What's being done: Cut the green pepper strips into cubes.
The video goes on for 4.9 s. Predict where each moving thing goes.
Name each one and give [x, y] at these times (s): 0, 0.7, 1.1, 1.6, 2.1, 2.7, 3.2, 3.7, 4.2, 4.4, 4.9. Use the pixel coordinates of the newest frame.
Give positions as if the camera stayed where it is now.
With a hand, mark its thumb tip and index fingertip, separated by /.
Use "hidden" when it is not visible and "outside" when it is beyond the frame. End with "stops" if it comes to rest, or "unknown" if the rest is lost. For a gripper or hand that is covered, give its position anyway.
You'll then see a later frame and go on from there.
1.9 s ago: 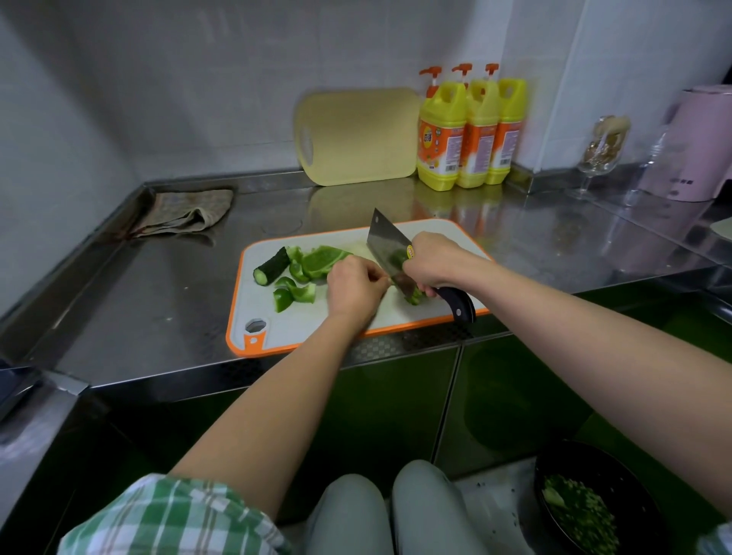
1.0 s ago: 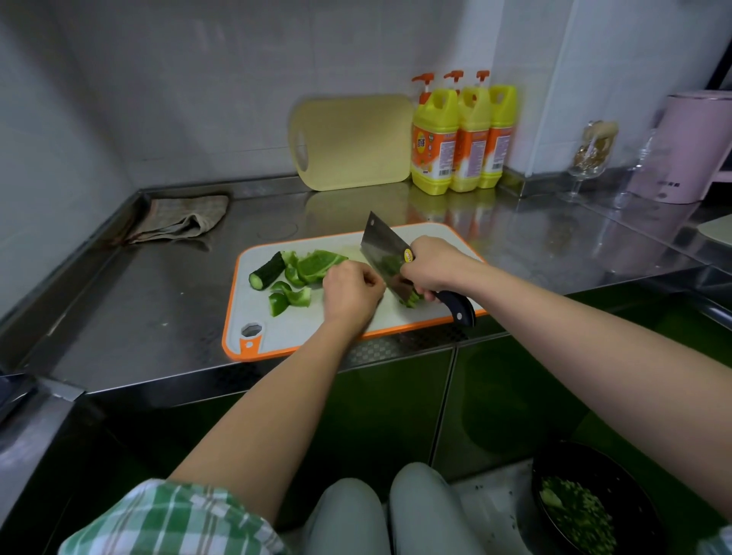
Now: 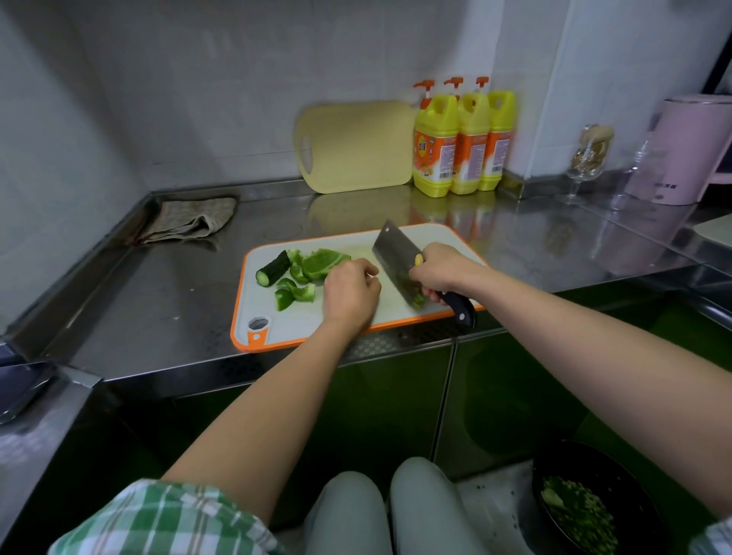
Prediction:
cleaver with black handle: [412, 270] [440, 259] [460, 224] [478, 231] [477, 231] [467, 231] [423, 273] [447, 250] [405, 234] [395, 261] [381, 269]
pile of diced green pepper: [417, 298] [445, 285] [452, 263] [452, 263] [452, 263] [452, 263] [437, 277] [452, 273] [451, 267] [451, 264] [449, 256]
bunch of thin green pepper strips: hidden hidden hidden hidden hidden [413, 233] [371, 255] [381, 271] hidden hidden hidden
left hand: [369, 276]/[374, 271] [376, 274]/[381, 272] [408, 270]/[420, 265] [441, 274]/[447, 270] [436, 274]/[444, 270] [402, 231]/[400, 232] [357, 256]/[358, 251] [365, 265]/[368, 253] [399, 220]/[412, 247] [379, 252]/[392, 261] [362, 256]/[376, 262]
right hand: [424, 275]/[422, 287] [449, 268]/[446, 277] [460, 226]/[465, 232] [475, 232]/[477, 237] [475, 233]/[477, 238] [464, 232]/[467, 237] [427, 277]/[437, 285] [448, 249]/[454, 258] [415, 251]/[414, 242] [398, 273]/[400, 268] [393, 256]/[382, 254]

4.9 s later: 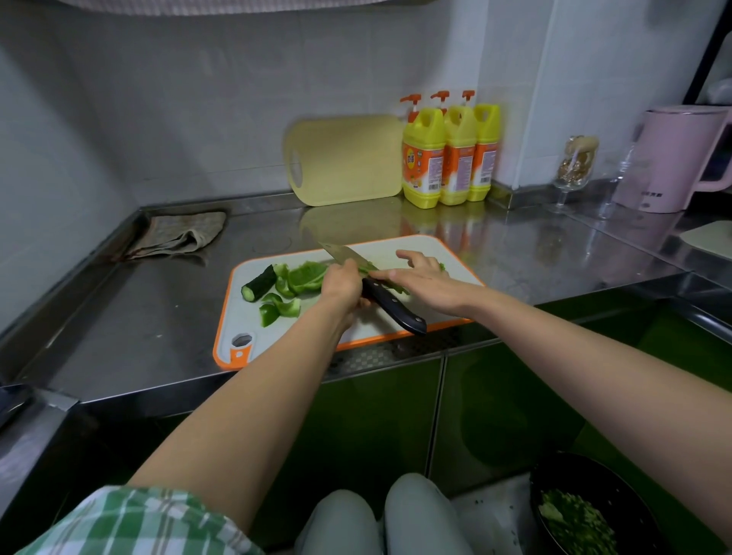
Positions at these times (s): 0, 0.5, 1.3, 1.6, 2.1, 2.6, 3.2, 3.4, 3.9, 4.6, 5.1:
cleaver with black handle: [367, 283] [351, 286] [348, 289] [359, 283] [395, 242] [438, 239] [437, 240] [435, 240] [430, 242] [432, 243] [436, 240]
bunch of thin green pepper strips: hidden hidden hidden hidden [385, 290] [385, 290] [396, 292] [391, 290] [393, 292] [401, 286] [406, 285]
left hand: [348, 270]/[361, 276] [330, 264]/[344, 275] [330, 262]/[338, 275] [341, 259]/[346, 272] [369, 239]/[380, 250] [348, 276]/[351, 277] [379, 270]/[378, 274] [359, 266]/[355, 272] [375, 285]/[364, 284] [403, 294]/[382, 292] [407, 287]/[390, 293]
right hand: [378, 270]/[368, 268] [370, 269]/[357, 253] [363, 267]/[358, 257] [385, 262]/[384, 271] [399, 249]/[393, 251] [441, 236]/[441, 245] [438, 240]/[440, 247] [436, 241]/[436, 246] [431, 242]/[433, 248] [434, 243]/[432, 248] [438, 241]/[438, 247]

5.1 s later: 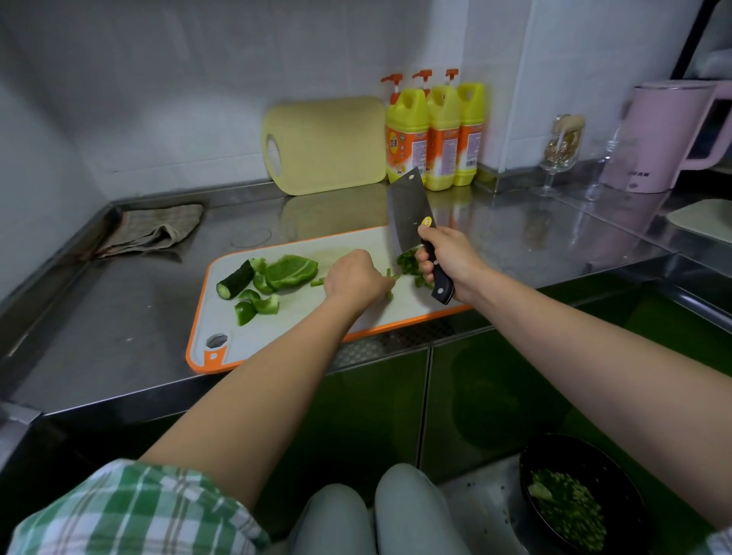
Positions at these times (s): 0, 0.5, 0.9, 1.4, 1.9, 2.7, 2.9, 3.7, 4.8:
cleaver with black handle: [417, 229] [424, 232] [400, 255] [388, 271] [408, 259] [399, 259] [400, 257] [395, 259] [391, 263]
bunch of thin green pepper strips: [387, 277] [392, 273] [349, 274] [354, 275] [368, 282] stops
left hand: [389, 279]/[372, 285] [382, 272]/[370, 274] [335, 267]/[324, 268] [351, 274]/[339, 270] [372, 281]/[366, 265] [365, 285]/[363, 277] [362, 284]/[363, 273] [364, 283]/[367, 279] [360, 283]/[360, 281]
right hand: [419, 230]/[419, 236] [427, 233]/[428, 239] [405, 251]/[402, 259] [396, 272]/[394, 276] [415, 260]/[411, 267] [404, 254]/[406, 270] [402, 251]/[405, 267] [406, 268]/[403, 270] [408, 271]/[405, 279]

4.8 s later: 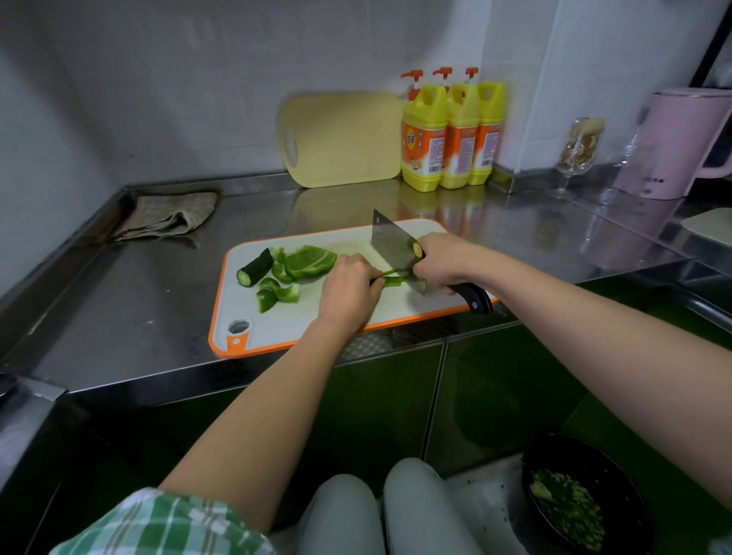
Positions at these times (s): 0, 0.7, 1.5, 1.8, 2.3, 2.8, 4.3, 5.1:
cleaver with black handle: [413, 256] [407, 257] [402, 259] [404, 251] [398, 259] [402, 257] stops
bunch of thin green pepper strips: [391, 277] [390, 278] [388, 279] [386, 278] [386, 279] [385, 279] [381, 280] [376, 279]
left hand: [380, 275]/[379, 274] [381, 276]/[379, 274] [379, 278]/[378, 279] [380, 277]/[378, 270] [381, 279]/[379, 277] [381, 280]/[377, 281] [369, 283]/[368, 291] [374, 279]/[368, 265]
right hand: [430, 265]/[427, 273] [424, 264]/[420, 272] [417, 274]/[414, 278] [414, 263]/[412, 262] [416, 277]/[412, 279] [421, 270]/[417, 276] [409, 262]/[408, 267] [411, 262]/[409, 265]

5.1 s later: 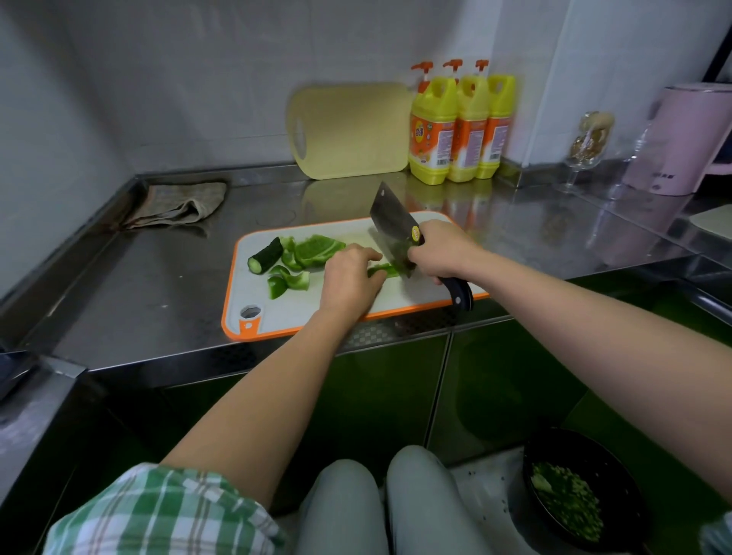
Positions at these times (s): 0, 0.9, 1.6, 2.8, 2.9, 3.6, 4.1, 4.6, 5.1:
cleaver with black handle: [408, 241] [401, 245] [393, 248] [398, 249] [397, 252] [397, 249] [393, 245] [393, 253] [387, 247]
left hand: [382, 269]/[376, 255] [378, 267]/[376, 267] [378, 268]/[376, 268] [373, 269]/[371, 269] [373, 269]/[372, 270] [369, 270]/[374, 267] [370, 268]/[374, 266] [367, 268]/[368, 270] [368, 267]/[370, 270]
right hand: [419, 252]/[417, 255] [413, 254]/[413, 259] [410, 263]/[408, 267] [413, 258]/[409, 265] [412, 262]/[408, 271] [417, 258]/[415, 267] [404, 259]/[404, 261] [409, 264]/[406, 272] [399, 259]/[400, 262]

